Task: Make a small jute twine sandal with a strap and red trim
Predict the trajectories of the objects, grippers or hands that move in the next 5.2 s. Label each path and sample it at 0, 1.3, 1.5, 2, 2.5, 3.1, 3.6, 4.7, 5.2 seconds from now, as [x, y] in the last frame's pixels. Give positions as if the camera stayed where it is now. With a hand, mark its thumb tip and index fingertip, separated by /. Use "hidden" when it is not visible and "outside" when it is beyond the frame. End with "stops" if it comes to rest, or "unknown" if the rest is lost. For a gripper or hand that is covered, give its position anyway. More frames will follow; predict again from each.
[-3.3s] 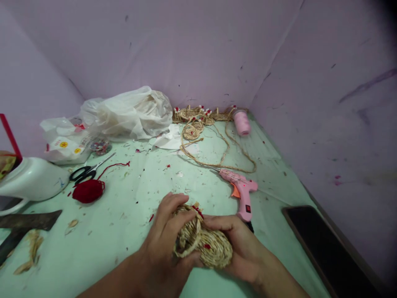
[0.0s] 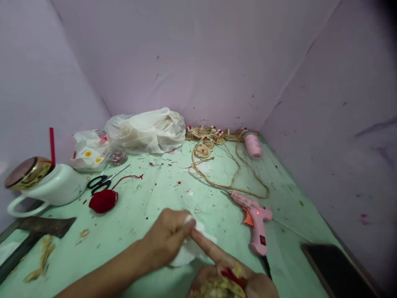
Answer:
small woven jute sandal with red trim: hidden [207, 265] [208, 268] [212, 259] [216, 248] [206, 242] [207, 247] [208, 244] [208, 244]
crumpled white tissue: [189, 247] [165, 188] stops
left hand: [188, 215]/[186, 231] [200, 268]/[203, 267] [201, 272]/[202, 275] [200, 267]/[201, 262] [214, 260]/[213, 240] [191, 253]/[200, 229] [200, 270]/[207, 236] [199, 260]/[205, 239] [204, 259]/[206, 235]

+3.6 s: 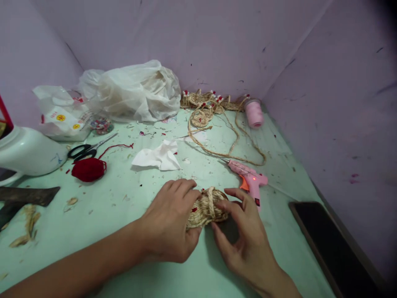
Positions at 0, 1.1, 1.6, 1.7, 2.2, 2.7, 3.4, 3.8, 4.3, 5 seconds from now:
small woven jute sandal with red trim: [203, 208] [204, 205] [204, 205] [205, 205] [207, 202] stops
left hand: [196, 226]/[203, 199] [195, 219]/[201, 202] [200, 218]/[202, 198] [200, 218]/[201, 199] [200, 216]/[203, 201] [199, 214]/[201, 198] stops
right hand: [217, 223]/[215, 208] [209, 217]/[206, 209] [217, 215]/[213, 215] [216, 216]/[212, 214] [216, 214]/[215, 203] [211, 221]/[211, 219] [214, 222]/[214, 217] [216, 219]/[218, 216] [229, 203]/[230, 198] [232, 203]/[235, 190]

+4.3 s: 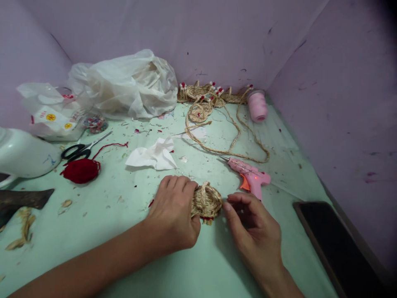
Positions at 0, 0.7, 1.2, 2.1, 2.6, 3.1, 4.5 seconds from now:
small woven jute sandal with red trim: [203, 202] [205, 203] [201, 204] [187, 203] [188, 206] [187, 198] [193, 205]
left hand: [196, 213]/[199, 192] [194, 216]/[199, 194] [194, 216]/[198, 195] [190, 212]/[188, 200] [187, 220]/[187, 207] [183, 211]/[182, 191] [183, 217]/[187, 205]
right hand: [228, 206]/[228, 200] [230, 205]/[234, 191] [214, 221]/[212, 215] [223, 203]/[230, 202] [204, 212]/[209, 211] [207, 220]/[204, 218] [195, 222]/[203, 199]

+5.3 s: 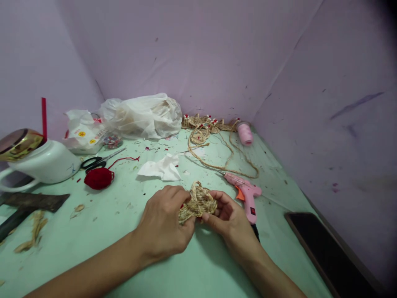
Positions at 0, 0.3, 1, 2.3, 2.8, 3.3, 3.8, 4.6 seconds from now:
small woven jute sandal with red trim: [197, 204] [197, 205] [195, 202] [195, 202] [204, 209] [202, 205] [200, 206] [191, 200]
left hand: [190, 215]/[191, 204] [189, 216]/[191, 205] [192, 215]/[193, 197] [198, 214]/[198, 208] [190, 202]/[188, 197] [192, 200]/[193, 205] [196, 203]/[196, 192] [185, 199]/[186, 197]
right hand: [201, 215]/[208, 198] [200, 218]/[210, 200] [206, 211]/[207, 191] [205, 210]/[206, 221] [215, 196]/[209, 189] [218, 195]/[216, 184] [201, 206]/[216, 184] [242, 192]/[242, 198]

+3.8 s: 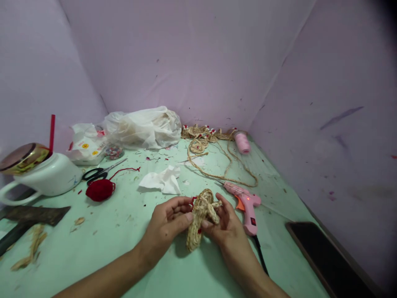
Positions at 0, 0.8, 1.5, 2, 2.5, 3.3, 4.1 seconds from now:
small woven jute sandal with red trim: [200, 217] [191, 210] [188, 207] [187, 210] [186, 213] [185, 213] [189, 213]
pink hot glue gun: [246, 198] [242, 195] [256, 187] [241, 218] [234, 221] [238, 218] [244, 219]
left hand: [196, 214]/[196, 203] [185, 210]/[186, 208] [182, 207]/[183, 206] [183, 208]/[182, 206] [181, 202]/[183, 203] [180, 200]/[182, 203] [185, 206]/[183, 207]
right hand: [202, 218]/[215, 194] [241, 202]/[242, 208] [247, 207]/[245, 195] [236, 241]/[226, 224] [232, 245]/[221, 225] [234, 240]/[226, 224] [240, 240]/[233, 230]

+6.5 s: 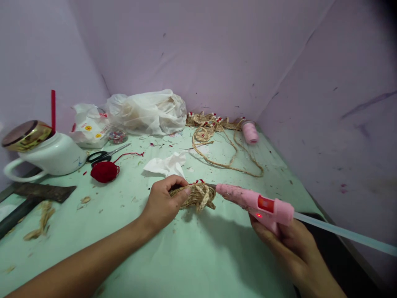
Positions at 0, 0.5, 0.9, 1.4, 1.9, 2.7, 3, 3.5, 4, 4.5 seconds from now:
small woven jute sandal with red trim: [196, 195] [196, 195] [196, 196] [191, 194] [188, 195] [186, 198] [186, 198] [190, 195] [204, 199] [197, 204]
pink hot glue gun: [261, 206] [265, 207] [266, 205] [267, 195] [232, 208] [227, 199] [225, 201] [263, 175] [245, 181] [245, 181]
left hand: [190, 190]/[188, 190] [190, 189]/[187, 190] [189, 189]/[189, 189] [184, 183]/[185, 176] [184, 186]/[182, 177] [185, 187]/[181, 176] [186, 187]/[180, 175] [183, 195]/[182, 183] [199, 202]/[187, 186] [183, 209]/[196, 201]
right hand: [254, 223]/[251, 223] [260, 224]/[257, 227] [260, 223]/[256, 225] [259, 218]/[253, 218] [229, 230]/[226, 228] [225, 223]/[240, 241] [224, 225]/[233, 238] [255, 188]/[254, 190] [215, 213]/[208, 206] [214, 208]/[202, 202]

